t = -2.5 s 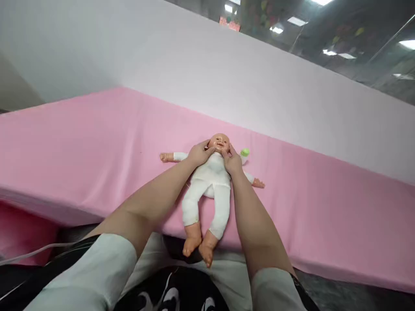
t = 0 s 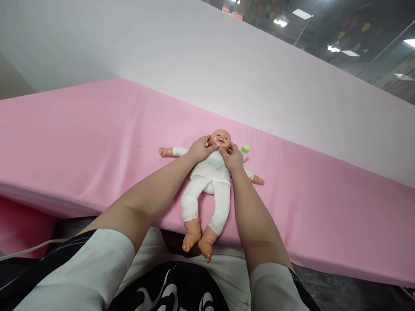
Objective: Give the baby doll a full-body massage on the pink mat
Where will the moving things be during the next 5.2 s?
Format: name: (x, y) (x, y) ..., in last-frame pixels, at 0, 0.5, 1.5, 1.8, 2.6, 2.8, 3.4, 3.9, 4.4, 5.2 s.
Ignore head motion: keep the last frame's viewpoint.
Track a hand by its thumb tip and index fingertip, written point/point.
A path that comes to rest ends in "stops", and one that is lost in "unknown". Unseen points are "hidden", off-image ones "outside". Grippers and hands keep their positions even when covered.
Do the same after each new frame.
left hand: (218, 146)/(214, 139) (214, 142)/(212, 137) (212, 140)/(213, 137) (212, 139)/(212, 136) unknown
right hand: (219, 148)/(228, 142) (225, 146)/(229, 142) (228, 145)/(229, 142) (228, 147)/(228, 143) (238, 158)/(245, 144) (237, 159)/(244, 144) (203, 166)/(211, 141) (186, 182)/(191, 152) (198, 167)/(206, 145) (199, 169)/(206, 145)

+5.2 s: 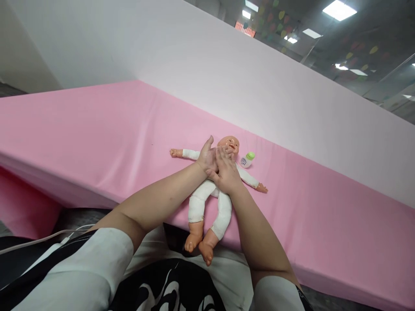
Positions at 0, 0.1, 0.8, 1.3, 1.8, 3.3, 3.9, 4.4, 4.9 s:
left hand: (212, 135)/(231, 144) (206, 132)/(225, 139) (212, 136)/(230, 143) (217, 144)/(216, 148) (213, 157)/(218, 156) (215, 157)/(217, 158) (221, 168)/(226, 164) (227, 175)/(231, 168) (200, 156)/(198, 150)
right hand: (206, 170)/(214, 148) (204, 171)/(212, 150) (203, 172)/(213, 149) (215, 171)/(211, 166) (208, 199)/(202, 184) (207, 196)/(201, 184) (235, 169)/(231, 162) (235, 169)/(232, 168) (250, 176)/(253, 173)

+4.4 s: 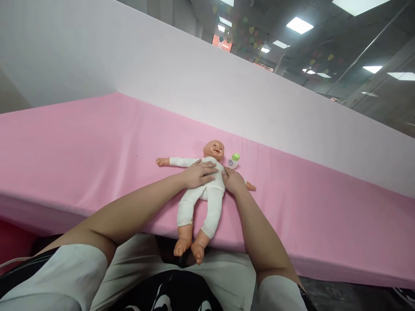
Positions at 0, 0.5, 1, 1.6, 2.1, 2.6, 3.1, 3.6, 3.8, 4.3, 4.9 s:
left hand: (215, 178)/(219, 171) (188, 162)/(186, 157) (175, 159)/(167, 153) (172, 152)/(171, 149) stops
right hand: (223, 172)/(221, 171) (238, 177)/(241, 174) (242, 186)/(248, 184) (249, 178)/(250, 175) (251, 175)/(251, 176) (250, 176)/(253, 178) (250, 179)/(251, 175) (252, 172)/(251, 178) (251, 175)/(251, 174) (251, 174)/(252, 178) (249, 178)/(250, 175)

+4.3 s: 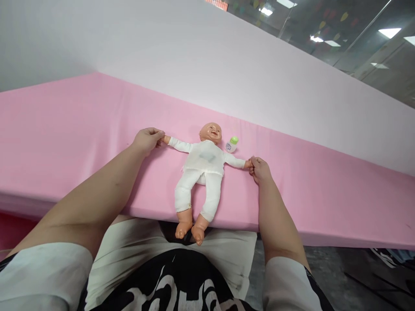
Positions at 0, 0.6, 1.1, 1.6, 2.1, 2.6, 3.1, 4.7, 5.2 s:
left hand: (165, 135)/(163, 136) (165, 137)/(164, 134) (166, 135)/(163, 136) (166, 137)/(164, 134) (166, 135)/(164, 136) (167, 138)/(165, 136) (166, 139)/(165, 134) (174, 139)/(169, 138) (197, 156)/(197, 150)
right hand: (249, 157)/(250, 161) (248, 161)/(249, 158) (250, 156)/(250, 161) (248, 161)/(250, 157) (252, 155)/(252, 160) (247, 161)/(250, 160) (249, 158)/(250, 157) (241, 158)/(244, 156) (222, 167)/(217, 160)

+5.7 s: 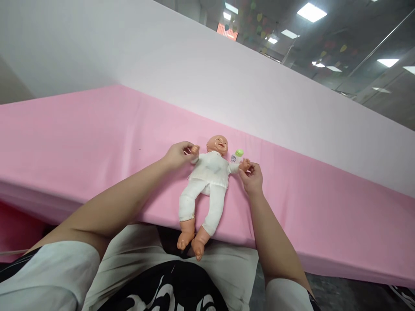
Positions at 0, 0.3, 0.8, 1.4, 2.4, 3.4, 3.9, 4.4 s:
left hand: (199, 156)/(195, 151) (184, 144)/(177, 145) (201, 173)/(203, 167) (188, 142)/(182, 144) (202, 166)/(200, 160) (200, 173)/(204, 166) (190, 146)/(184, 147) (197, 156)/(192, 150)
right hand: (239, 169)/(245, 165) (248, 168)/(250, 169) (224, 181)/(223, 176) (253, 167)/(255, 164) (228, 176)/(231, 170) (224, 181)/(224, 176) (248, 166)/(250, 166) (240, 170)/(245, 166)

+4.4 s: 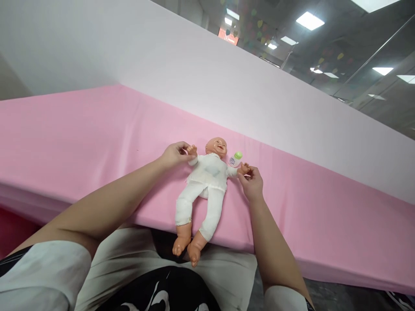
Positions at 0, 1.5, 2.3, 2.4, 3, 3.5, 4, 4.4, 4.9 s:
left hand: (196, 158)/(190, 152) (204, 172)/(203, 166) (182, 151)/(174, 144) (182, 152)/(174, 144) (199, 203)/(212, 191) unknown
right hand: (238, 173)/(244, 169) (224, 179)/(227, 175) (249, 172)/(259, 169) (249, 172)/(261, 170) (247, 166)/(253, 162) (225, 176)/(217, 166) (243, 168)/(249, 163) (250, 169)/(253, 167) (218, 178)/(219, 164)

